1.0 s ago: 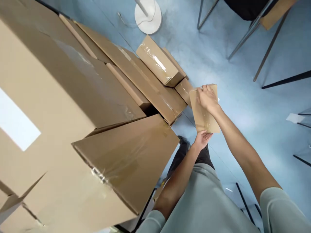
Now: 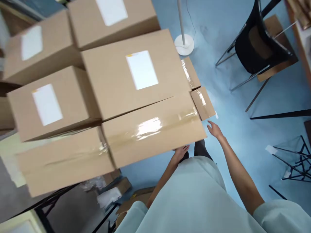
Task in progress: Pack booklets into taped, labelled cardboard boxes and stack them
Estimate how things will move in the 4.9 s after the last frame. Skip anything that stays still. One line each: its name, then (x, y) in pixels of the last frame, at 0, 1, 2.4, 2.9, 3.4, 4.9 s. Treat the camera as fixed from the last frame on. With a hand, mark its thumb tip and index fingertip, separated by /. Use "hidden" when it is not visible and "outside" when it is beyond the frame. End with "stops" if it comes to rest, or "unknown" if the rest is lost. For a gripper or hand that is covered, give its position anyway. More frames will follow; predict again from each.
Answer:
left hand: (187, 142)/(186, 143) outside unknown
right hand: (207, 125)/(206, 121) outside outside outside outside outside

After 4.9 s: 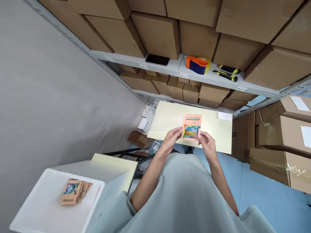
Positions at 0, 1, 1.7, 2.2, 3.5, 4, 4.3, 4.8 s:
pink booklet with landscape cover: (191, 127) (176, 110) (176, 112) (176, 107) (178, 111) (177, 116) (172, 118) (172, 120)
left hand: (184, 129)/(185, 129) (173, 117)/(174, 117) (166, 114)/(170, 115) (173, 119)/(176, 115) (174, 117)/(174, 113) (168, 116)/(169, 116) (163, 115)/(165, 116) (161, 118)/(165, 117)
right hand: (197, 135)/(196, 134) (172, 118)/(177, 114) (179, 112)/(181, 112) (170, 114)/(174, 113) (177, 114)/(178, 114) (178, 117)/(178, 116) (178, 120)/(174, 119) (182, 119)/(182, 118)

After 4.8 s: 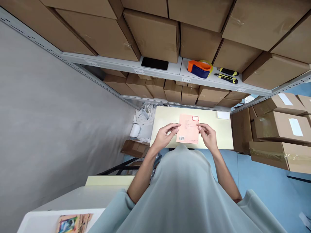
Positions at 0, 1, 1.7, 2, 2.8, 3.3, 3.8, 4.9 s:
pink booklet with landscape cover: (188, 129) (187, 125) (192, 120) (192, 124) (178, 127) (163, 116) (166, 115) (166, 115)
translucent white wrapping sheet: (173, 129) (173, 129) (173, 129) (173, 129) (173, 129) (173, 129) (174, 129) (186, 125)
left hand: (178, 129)/(181, 126) (175, 121)/(179, 121) (191, 131)/(188, 123) (183, 124)/(183, 123) (170, 128)/(170, 125) (157, 120)/(157, 117) (159, 130)/(159, 127) (181, 131)/(181, 128)
right hand: (199, 127)/(197, 126) (195, 125)/(192, 126) (193, 124)/(190, 123) (196, 126)/(193, 124) (181, 125)/(181, 124) (163, 118)/(164, 116) (189, 121)/(192, 121) (198, 122)/(198, 125)

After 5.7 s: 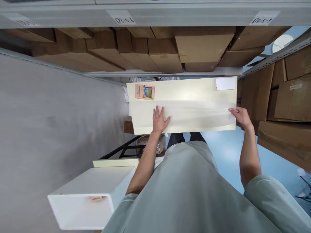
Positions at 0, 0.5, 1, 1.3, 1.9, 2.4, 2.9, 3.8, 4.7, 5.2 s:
pink booklet with landscape cover: (145, 92) (145, 92) (145, 92) (145, 92) (145, 92) (158, 100) (207, 113) (214, 112) (206, 112) (201, 112)
translucent white wrapping sheet: (194, 115) (190, 113) (186, 114) (188, 115) (188, 115) (188, 115) (188, 115) (198, 116) (203, 107) (205, 110)
left hand: (170, 117)/(163, 107) (171, 120)/(165, 110) (158, 119)/(153, 110) (152, 118)/(150, 111) (143, 98)/(142, 99) (153, 104)/(150, 107) (203, 113)/(201, 115) (208, 114)/(208, 113) (204, 112)/(203, 112) (194, 110)/(195, 112)
right hand: (228, 108)/(234, 113) (216, 107)/(220, 103) (158, 120)/(161, 108) (159, 116)/(161, 106) (144, 98)/(146, 94) (162, 107)/(167, 98) (212, 116)/(212, 116) (224, 112)/(223, 113) (204, 113)/(203, 114) (205, 118)/(202, 116)

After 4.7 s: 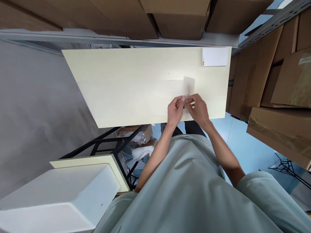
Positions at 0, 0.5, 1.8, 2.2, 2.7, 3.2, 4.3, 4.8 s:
left hand: (185, 98)/(186, 98) (176, 96)/(176, 98) (175, 98)/(173, 94) (174, 100)/(177, 92) (177, 99)/(179, 93) (180, 97)/(182, 95) unknown
right hand: (186, 99)/(185, 101) (188, 105)/(185, 103) (178, 99)/(180, 87) (178, 100)/(179, 87) (184, 101)/(184, 88) (186, 103)/(184, 91) unknown

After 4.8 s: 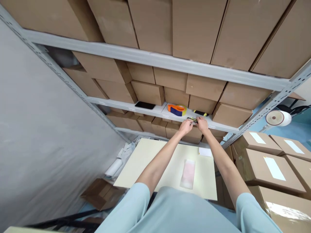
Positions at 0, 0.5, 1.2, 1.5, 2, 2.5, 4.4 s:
black and yellow utility knife: (194, 120) (192, 158) (189, 164) (188, 164) (187, 164) (186, 165) (177, 200)
left hand: (192, 124)/(195, 122) (181, 163)/(183, 164) (182, 160)/(181, 166) stops
right hand: (196, 123)/(196, 119) (193, 162)/(194, 159) (189, 166)/(191, 163) (188, 166)/(189, 162) (188, 166)/(189, 162) (188, 168)/(188, 164) (178, 205)/(180, 199)

